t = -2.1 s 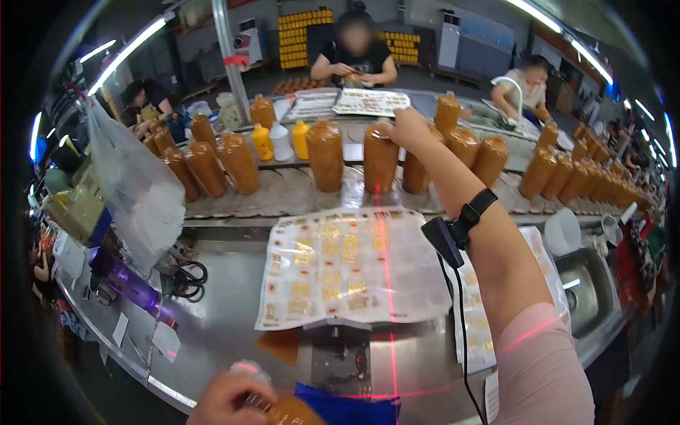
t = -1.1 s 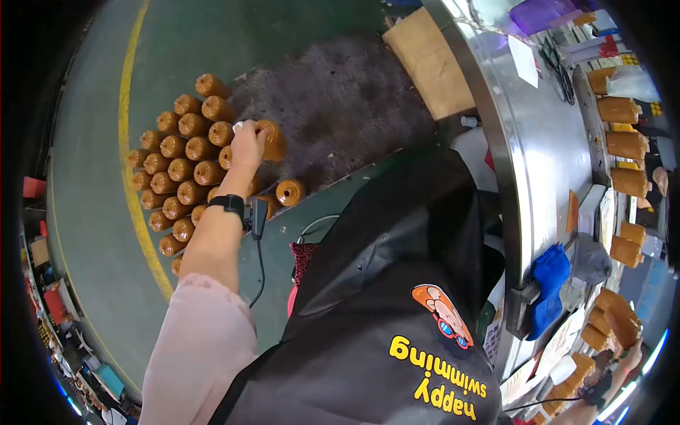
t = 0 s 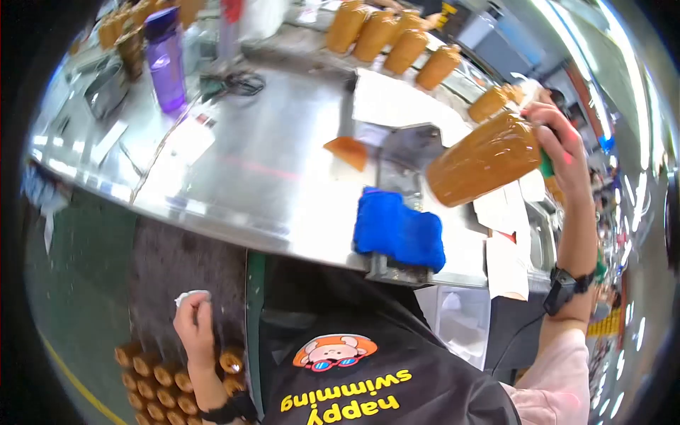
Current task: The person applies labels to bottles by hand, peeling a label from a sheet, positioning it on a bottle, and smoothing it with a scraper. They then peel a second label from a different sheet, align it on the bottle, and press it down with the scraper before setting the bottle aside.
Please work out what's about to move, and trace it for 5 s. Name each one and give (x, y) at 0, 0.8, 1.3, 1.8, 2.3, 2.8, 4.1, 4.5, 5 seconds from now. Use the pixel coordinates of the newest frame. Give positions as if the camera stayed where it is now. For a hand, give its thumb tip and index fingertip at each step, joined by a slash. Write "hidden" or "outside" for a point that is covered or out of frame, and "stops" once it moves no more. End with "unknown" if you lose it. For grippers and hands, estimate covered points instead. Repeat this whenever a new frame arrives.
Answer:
amber ceramic bottle: (484, 159) (433, 199) (432, 191) (437, 188) (434, 191) (449, 190) (439, 188) stops
label with large gold characters: hidden hidden hidden (452, 124) (497, 153) (449, 190) (509, 166) (468, 188) (445, 183)
green scraper: (546, 165) (453, 202) hidden hidden hidden hidden hidden (491, 165) (471, 164)
left hand: (204, 304)/(203, 298) (414, 249)/(431, 196) (418, 245)/(428, 191) (425, 242)/(441, 187) (426, 248)/(417, 177) (451, 200)/(420, 153) (439, 184)/(412, 151) (436, 177)/(413, 150) (448, 190)/(416, 149)
right hand: (538, 128)/(533, 124) (460, 155)/(430, 155) (452, 127)/(447, 120) (463, 133)/(462, 139) (505, 160)/(510, 157) (460, 170)/(465, 167) (517, 164)/(521, 165) (479, 166)/(482, 164) (458, 160)/(462, 161)

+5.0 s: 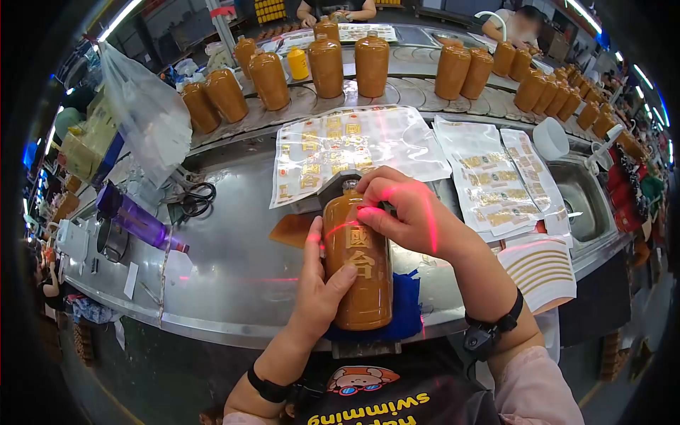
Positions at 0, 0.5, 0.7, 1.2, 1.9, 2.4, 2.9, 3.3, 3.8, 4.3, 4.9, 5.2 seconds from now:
green scraper: (389, 208) (380, 205) (380, 206) (389, 224) (399, 247) (397, 249) (396, 250) (397, 249) (397, 250) (404, 236) (400, 206) (396, 208)
left hand: (355, 265)/(324, 219) (354, 265)/(321, 217) (354, 265)/(321, 217) (351, 264)/(322, 217) (341, 258)/(320, 219) (347, 261)/(320, 216) (356, 223)/(325, 190) (351, 205)/(338, 189) (342, 210)/(350, 188) (341, 196)/(338, 175) (350, 211)/(347, 193) (347, 210)/(345, 199)
right hand: (362, 215)/(375, 209) (358, 213)/(371, 206) (357, 214)/(370, 207) (372, 202)/(371, 193) (377, 263)/(388, 204) (364, 272)/(389, 204) (366, 273)/(388, 203) (365, 274)/(388, 202) (365, 274)/(390, 203) (381, 253)/(398, 197) (391, 185)/(379, 179) (384, 191)/(371, 178)

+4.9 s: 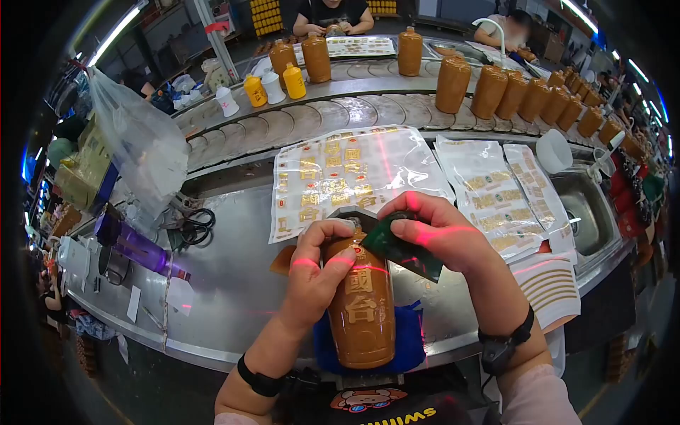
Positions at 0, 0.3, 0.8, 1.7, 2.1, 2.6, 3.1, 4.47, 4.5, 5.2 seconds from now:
green scraper: (403, 249) (398, 251) (398, 254) (397, 249) (385, 246) (409, 240) hidden (384, 303) (405, 286) (477, 293)
left hand: (351, 254)/(347, 234) (348, 253)/(346, 240) (350, 249)/(342, 246) (347, 270)/(361, 251) (316, 246)/(316, 219) (353, 267)/(360, 235) (348, 354)/(342, 309) (371, 363)/(321, 309) (370, 364)/(320, 310) (369, 334)/(366, 275)
right hand: (394, 227)/(380, 219) (386, 235)/(372, 219) (374, 254)/(370, 230) (381, 251)/(374, 227) (389, 238)/(388, 214) (407, 229)/(409, 212) (366, 264)/(361, 253) (395, 297)/(400, 282) (403, 275)/(409, 262) (480, 293)/(476, 273)

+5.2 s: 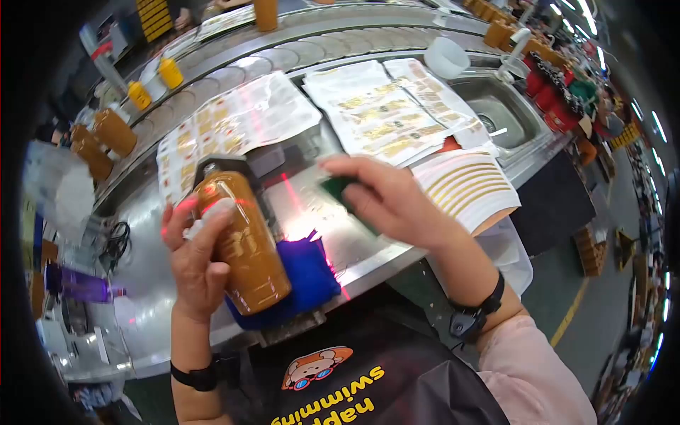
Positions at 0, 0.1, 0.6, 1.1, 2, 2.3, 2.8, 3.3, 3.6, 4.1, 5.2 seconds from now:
label with large gold characters: (231, 234) (225, 232) (213, 224) (217, 223) (223, 229) stops
label strip with green seal: hidden hidden (369, 95) (351, 69) (255, 283) (256, 274) (256, 273) (257, 272) (257, 273) (249, 278) (249, 277)
left hand: (230, 266)/(225, 212) (219, 256)/(222, 203) (211, 275)/(195, 222) (213, 258)/(197, 213) (227, 297)/(226, 302) (224, 283)/(218, 288) (223, 279)/(219, 287) (224, 279)/(220, 288) (224, 279)/(220, 285) (235, 298)/(202, 243) (228, 292)/(202, 243)
right hand: (349, 192)/(330, 169) (403, 136)/(378, 123) (382, 75)/(386, 64) (358, 51)/(361, 47) (300, 249)/(310, 246) (305, 249)/(311, 246) (302, 251)/(309, 249) (300, 251)/(306, 247) (303, 249)/(301, 240) (270, 284)/(266, 217) (272, 284)/(267, 217)

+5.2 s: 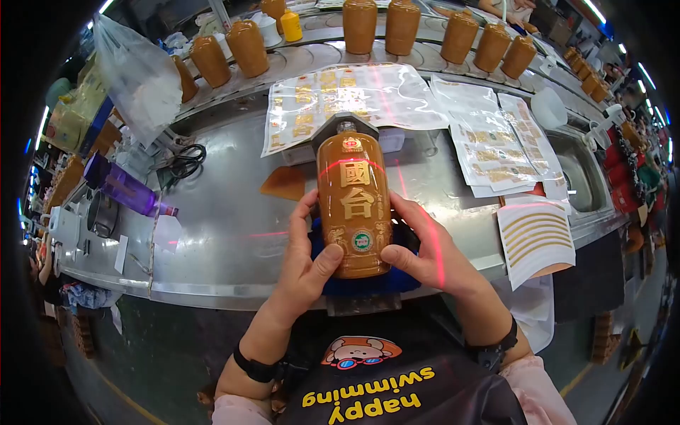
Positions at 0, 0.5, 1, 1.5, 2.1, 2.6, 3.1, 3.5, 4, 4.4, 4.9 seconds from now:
label with large gold characters: (356, 186) (356, 186) (371, 186) stops
label strip with green seal: (360, 241) (361, 240) (358, 241) (354, 241) (355, 243) (352, 242) (345, 243) (343, 243) (347, 240) stops
green scraper: hidden hidden hidden (396, 250) (402, 252) (402, 253) (409, 241) (405, 240) stops
left hand: (344, 248)/(316, 192) (345, 257)/(319, 192) (341, 280)/(315, 212) (313, 254)/(314, 237) (314, 244)/(307, 242) (306, 238)/(300, 242) (307, 237)/(304, 239) (309, 236)/(306, 238) (309, 236)/(309, 238) (330, 238)/(320, 210) (322, 234)/(320, 207)
right hand: (381, 255)/(392, 192) (383, 255)/(393, 193) (379, 279)/(387, 202) (376, 282)/(387, 202) (379, 279)/(389, 205) (379, 279)/(388, 206) (385, 279)/(366, 238) (383, 281)/(366, 234) stops

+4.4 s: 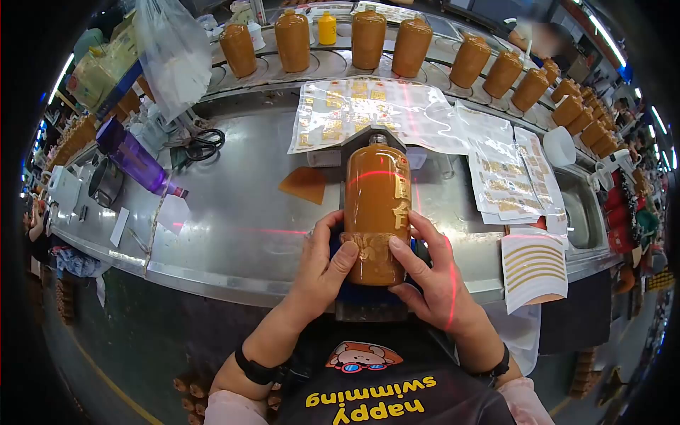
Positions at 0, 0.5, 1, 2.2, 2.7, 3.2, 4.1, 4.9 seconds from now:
label with large gold characters: (401, 200) (401, 199) (401, 199) (390, 197) (391, 198) (391, 198) (373, 198) (364, 198)
green scraper: (422, 253) (420, 252) (420, 251) (423, 255) (434, 265) (437, 271) hidden hidden
left hand: (354, 244)/(343, 215) (346, 239)/(342, 212) (365, 248)/(342, 207) (365, 292)/(368, 264) (366, 293)/(376, 270) (365, 297)/(375, 274) (387, 286)/(350, 217) (385, 288)/(344, 215)
right hand: (395, 289)/(389, 243) (393, 289)/(387, 241) (394, 289)/(388, 242) (397, 292)/(399, 242) (406, 292)/(401, 263) (409, 296)/(404, 271) (424, 265)/(434, 226) (442, 230)/(431, 209)

